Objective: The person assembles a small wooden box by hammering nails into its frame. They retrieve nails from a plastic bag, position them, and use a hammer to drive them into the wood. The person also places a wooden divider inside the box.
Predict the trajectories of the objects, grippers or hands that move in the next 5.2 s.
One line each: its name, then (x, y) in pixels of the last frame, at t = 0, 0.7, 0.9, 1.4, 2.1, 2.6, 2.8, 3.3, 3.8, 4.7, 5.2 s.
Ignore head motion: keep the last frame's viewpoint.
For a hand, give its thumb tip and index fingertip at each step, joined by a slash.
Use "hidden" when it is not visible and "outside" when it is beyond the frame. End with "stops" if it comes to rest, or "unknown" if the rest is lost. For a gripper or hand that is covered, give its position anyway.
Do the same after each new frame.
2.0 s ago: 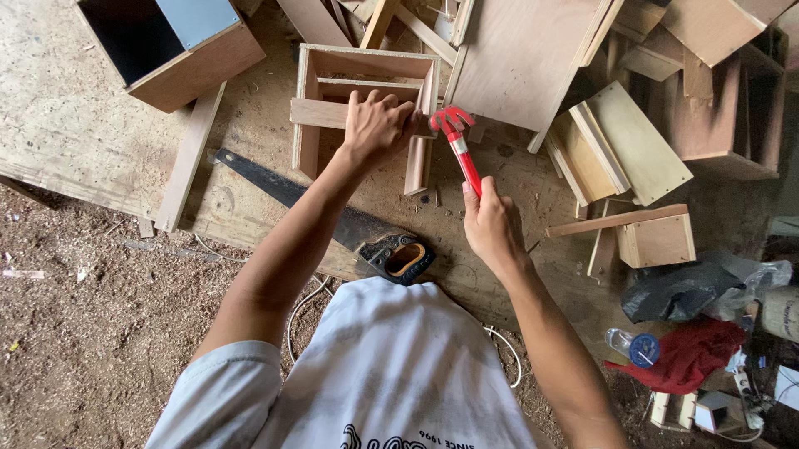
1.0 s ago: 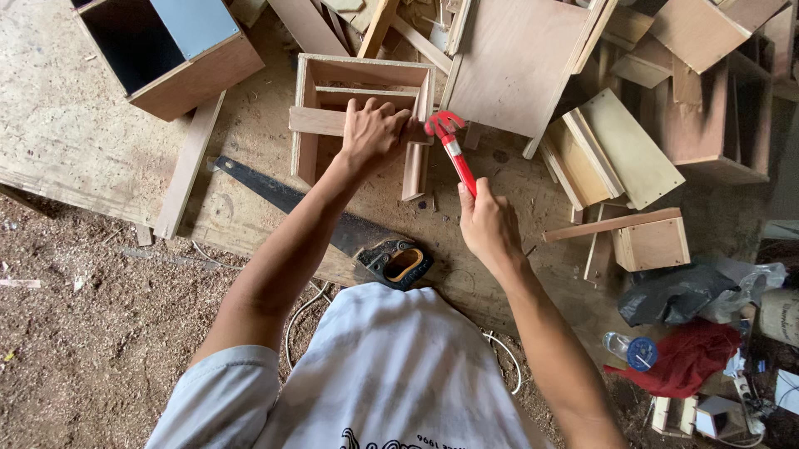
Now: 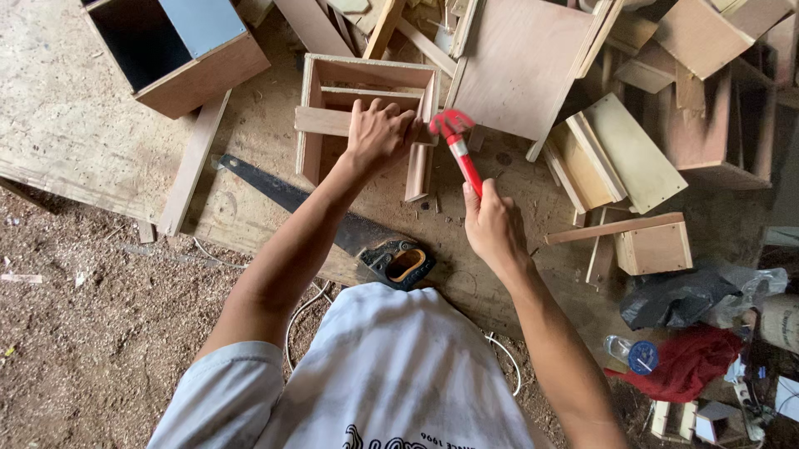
red claw hammer: (464, 161) (477, 181) (479, 193) (483, 246) (494, 257) stops
black plastic bag: (675, 299) (675, 299) (675, 299) (675, 299) (675, 299) (675, 299) (675, 299) (675, 299) (675, 299) (660, 314) (638, 310)
left hand: (416, 121)/(406, 123) (415, 120)/(402, 128) (415, 121)/(403, 128) (442, 174)/(451, 135) (505, 269)/(509, 257) (460, 266)/(460, 258) (428, 262)/(428, 251) (407, 257)/(409, 252) (485, 294)/(493, 284) (606, 319)/(600, 293) (465, 263)/(452, 244)
right hand: (467, 188)/(470, 201) (474, 201)/(479, 218) (474, 209)/(476, 225) (467, 250)/(471, 261) (470, 273)/(474, 273) (451, 263)/(455, 260) (418, 265)/(423, 262) (418, 261)/(418, 255) (484, 293)/(490, 286) (628, 323)/(633, 321) (571, 277)/(579, 274)

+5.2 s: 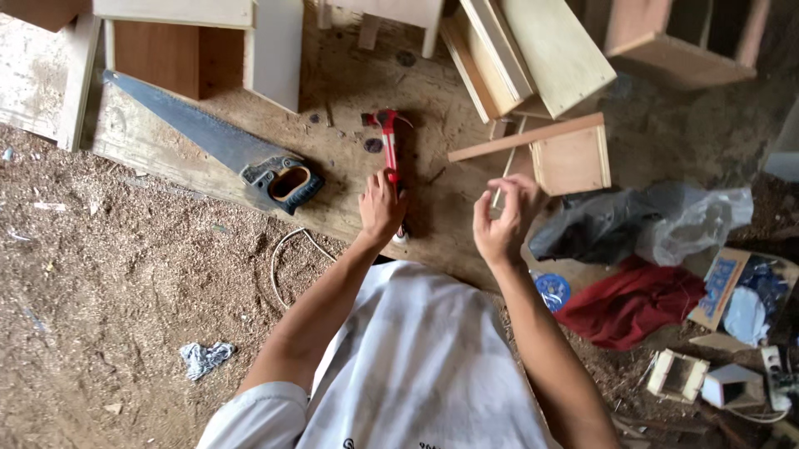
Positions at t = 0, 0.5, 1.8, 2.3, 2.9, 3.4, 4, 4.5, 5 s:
clear plastic bag of nails: (694, 224) (694, 224) (751, 242) (450, 175) (394, 169) (394, 178) (394, 178) (394, 178) (413, 178)
black plastic bag: (589, 227) (589, 227) (589, 227) (589, 227) (589, 227) (589, 227) (614, 214) (705, 203) (651, 207)
left hand: (408, 191)/(389, 170) (385, 169)/(375, 143) (545, 212)/(539, 200) (441, 195)/(433, 176) (363, 165)/(366, 163) (489, 195)/(482, 169) (589, 205)/(592, 195) (622, 218)/(638, 165) (395, 170)/(388, 145)
right hand: (487, 190)/(493, 184) (460, 197)/(464, 189) outside (454, 197)/(445, 198) (447, 181)/(444, 168) (490, 237)/(497, 238) (597, 215)/(592, 207) (660, 201)/(676, 198) (420, 223)/(414, 190)

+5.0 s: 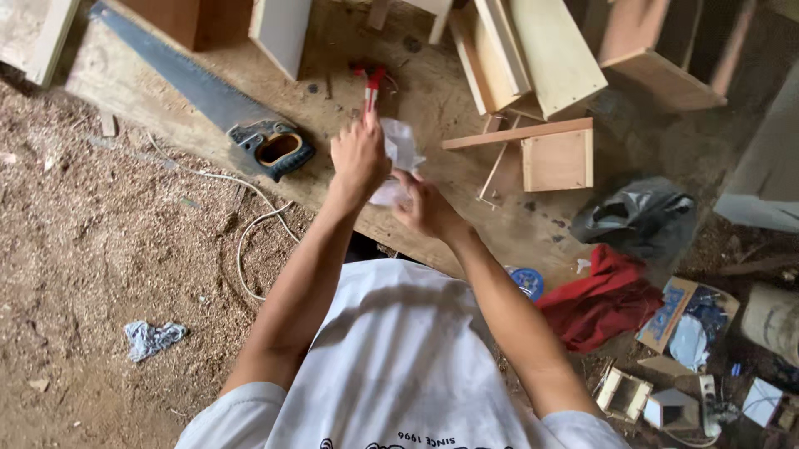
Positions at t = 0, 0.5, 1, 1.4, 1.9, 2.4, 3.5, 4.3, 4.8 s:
red claw hammer: (371, 105) (371, 105) (371, 105) (371, 105) (371, 105) (403, 129) (282, 72) (242, 80) (237, 79)
clear plastic bag of nails: (396, 160) (410, 152) (414, 158) (381, 168) stops
small metal nail: hidden hidden hidden (417, 114) (286, 113) (225, 102) outside outside outside
left hand: (380, 145)/(376, 119) (363, 151)/(365, 139) (367, 151)/(371, 143) (358, 135)/(352, 124) (283, 121)/(291, 112) (224, 111)/(228, 105) outside (127, 2)/outside outside
right hand: (399, 203)/(396, 170) (413, 161)/(410, 146) (424, 148)/(418, 151) (401, 119)/(404, 115) (294, 118)/(302, 109) (377, 159)/(389, 139) (241, 78)/(246, 47) (204, 95)/(204, 65) (200, 94)/(200, 63)

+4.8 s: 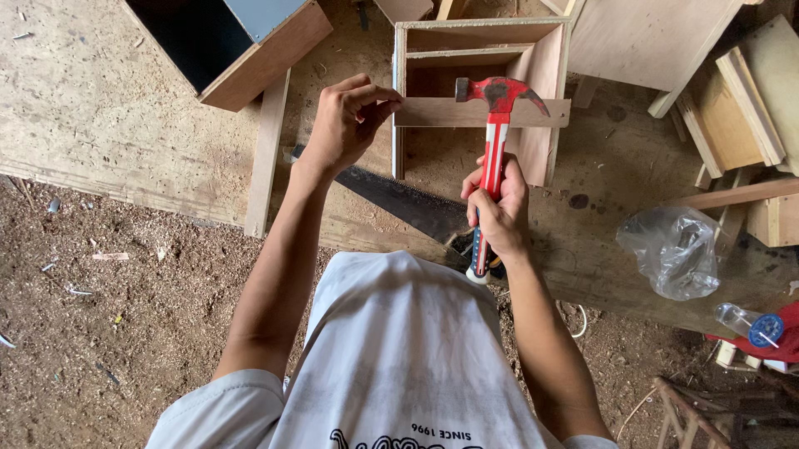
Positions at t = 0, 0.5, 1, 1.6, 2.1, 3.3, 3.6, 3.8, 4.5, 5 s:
red claw hammer: (492, 165) (487, 167) (481, 162) (462, 156) (453, 150) (450, 151) (452, 150) (446, 147) (463, 149) (459, 141)
left hand: (397, 104)/(399, 99) (398, 103)/(398, 102) (402, 103)/(400, 105) (403, 103)/(404, 101) (404, 103)/(405, 100) (406, 107)/(407, 102) (405, 109)/(408, 104) (407, 108)/(408, 104) (404, 114)/(408, 96) (413, 121)/(412, 102)
right hand: (476, 191)/(482, 162) (471, 193)/(477, 166) (469, 176)/(471, 166) (454, 168)/(464, 157) (446, 167)/(457, 149) (447, 173)/(457, 154) (447, 171)/(458, 152) (444, 173)/(456, 156) (457, 170)/(465, 153) (456, 165)/(469, 142)

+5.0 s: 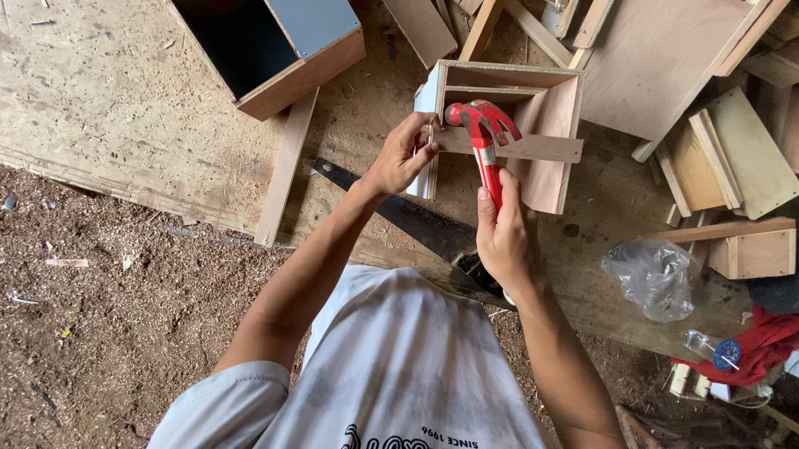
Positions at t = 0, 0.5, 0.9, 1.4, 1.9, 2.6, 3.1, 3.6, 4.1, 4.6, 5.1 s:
red claw hammer: (489, 171) (489, 167) (476, 173) (495, 179) (483, 176) (489, 176) (478, 176) (485, 182) (481, 179) (477, 186) (481, 186)
right hand: (483, 192)/(494, 172) (482, 186)/(495, 162) (475, 192)/(483, 199) (481, 187)/(489, 192) (482, 196)/(490, 205) (481, 192)/(490, 200) (478, 193)/(492, 202) (479, 198)/(492, 204) (475, 196)/(483, 207) stops

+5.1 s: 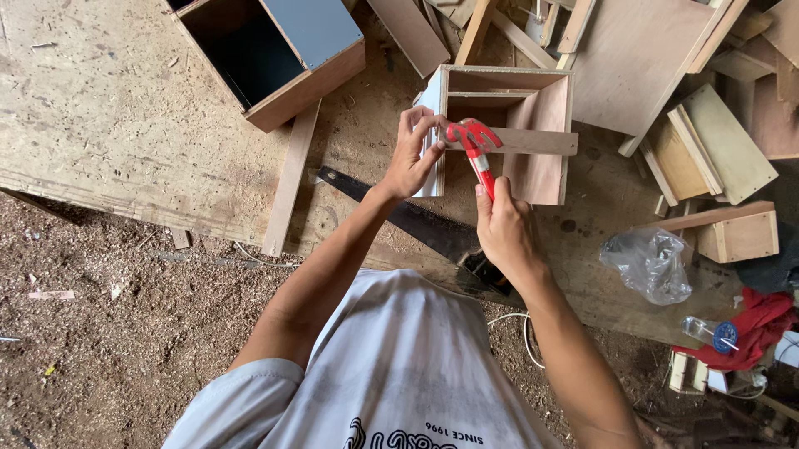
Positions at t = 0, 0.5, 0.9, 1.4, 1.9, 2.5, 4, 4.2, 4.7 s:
red claw hammer: (483, 173) (490, 171) (490, 169) (489, 168) (510, 186) (523, 188) (494, 174) (531, 199) (488, 172)
right hand: (481, 184)/(488, 195) (487, 187)/(492, 193) (483, 181)/(491, 189) (483, 181)/(491, 187) (498, 196)/(503, 178) (502, 198)/(504, 190) (489, 187)/(492, 190) (509, 204)/(510, 195) (484, 188)/(491, 198)

